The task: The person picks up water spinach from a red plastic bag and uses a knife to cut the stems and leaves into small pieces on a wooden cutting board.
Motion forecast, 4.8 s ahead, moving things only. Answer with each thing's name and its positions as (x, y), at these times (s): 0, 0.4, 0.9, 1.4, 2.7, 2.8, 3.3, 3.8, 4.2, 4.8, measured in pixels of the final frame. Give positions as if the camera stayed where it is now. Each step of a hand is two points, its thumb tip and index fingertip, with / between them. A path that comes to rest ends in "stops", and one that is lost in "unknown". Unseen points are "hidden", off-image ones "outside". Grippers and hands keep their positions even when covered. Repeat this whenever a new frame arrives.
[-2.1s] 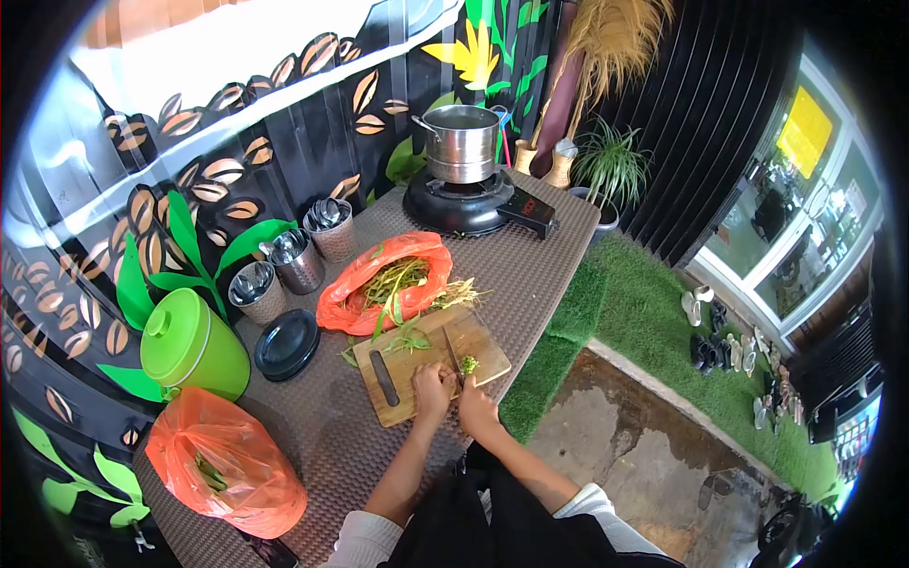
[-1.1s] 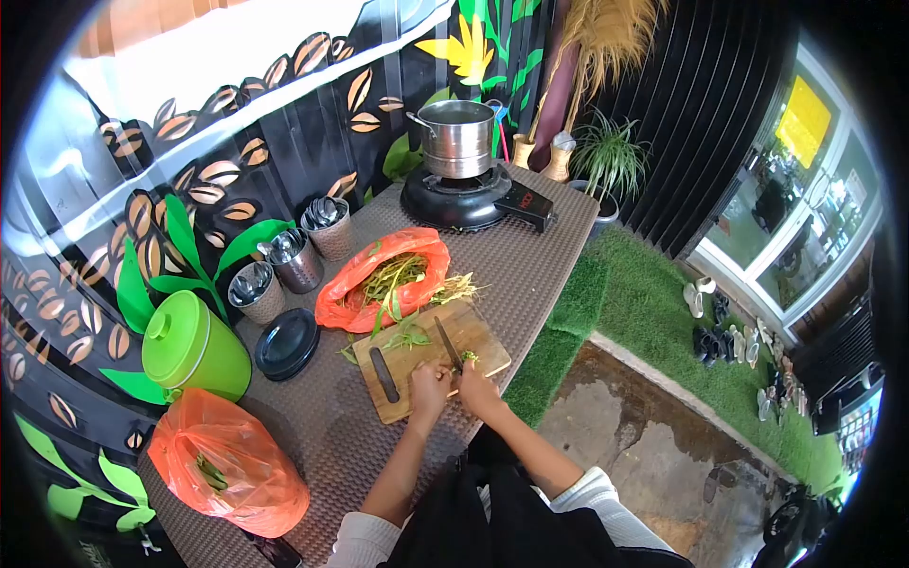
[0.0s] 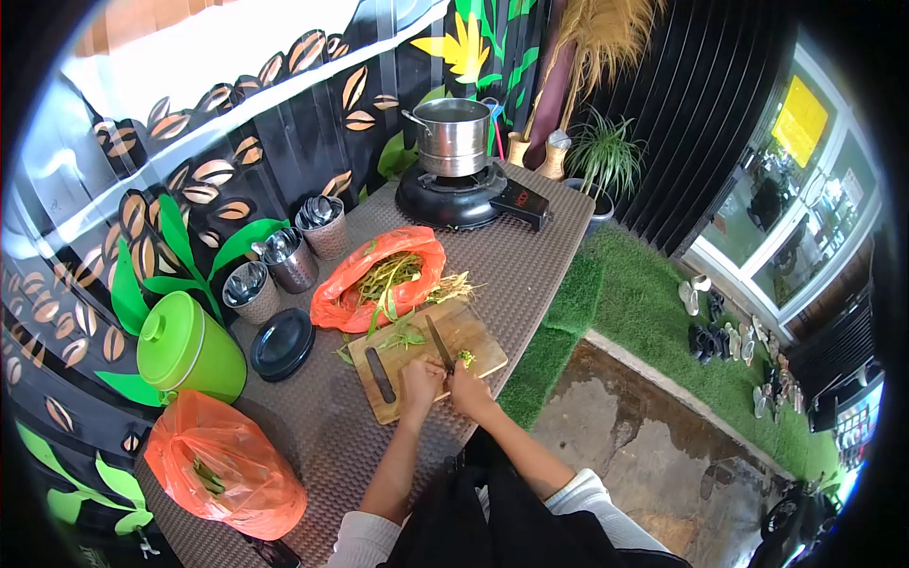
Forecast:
water spinach stems: (436, 368) (434, 371) (438, 365) (403, 343) (432, 362) (431, 363) (435, 366) (448, 368) stops
left hand: (442, 367)/(439, 360) (441, 371)/(439, 364) (443, 361)/(443, 356) (411, 338)/(404, 333) (437, 358)/(429, 372) (435, 359)/(427, 367) (428, 344)/(426, 344) (452, 369)/(451, 365) stops

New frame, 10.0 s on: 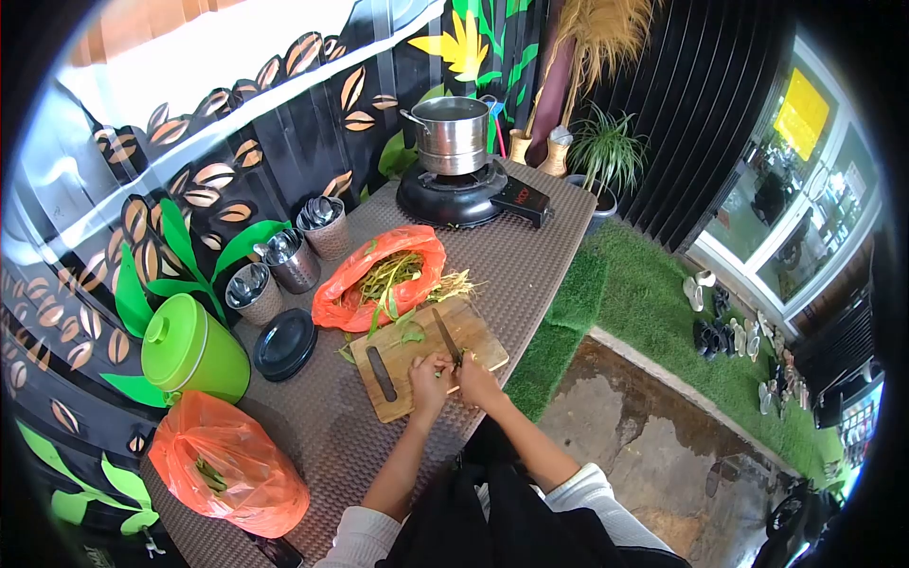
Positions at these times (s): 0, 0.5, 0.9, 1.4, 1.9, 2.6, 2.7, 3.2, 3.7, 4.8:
right hand: (460, 368)/(471, 360) (463, 371)/(469, 361) (458, 371)/(467, 363) (456, 383)/(467, 370) (453, 386)/(464, 378) (456, 389)/(464, 377) (456, 386)/(463, 375) (451, 388)/(460, 378) (447, 384)/(459, 374) (454, 378)/(463, 367)

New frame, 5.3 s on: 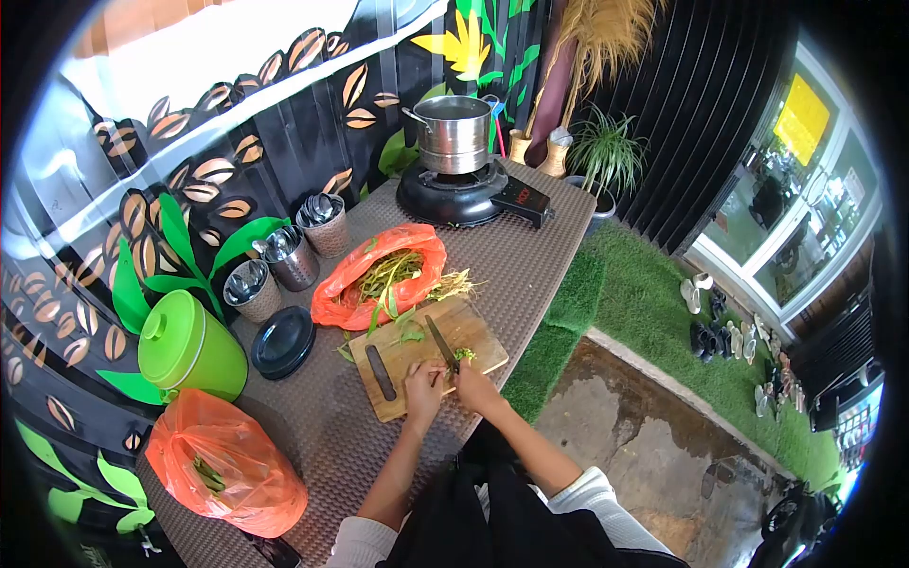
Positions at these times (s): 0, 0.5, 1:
water spinach stems: (438, 375) (436, 376) (407, 338)
left hand: (442, 369)/(439, 362) (442, 369)/(437, 362) (417, 340)/(415, 332)

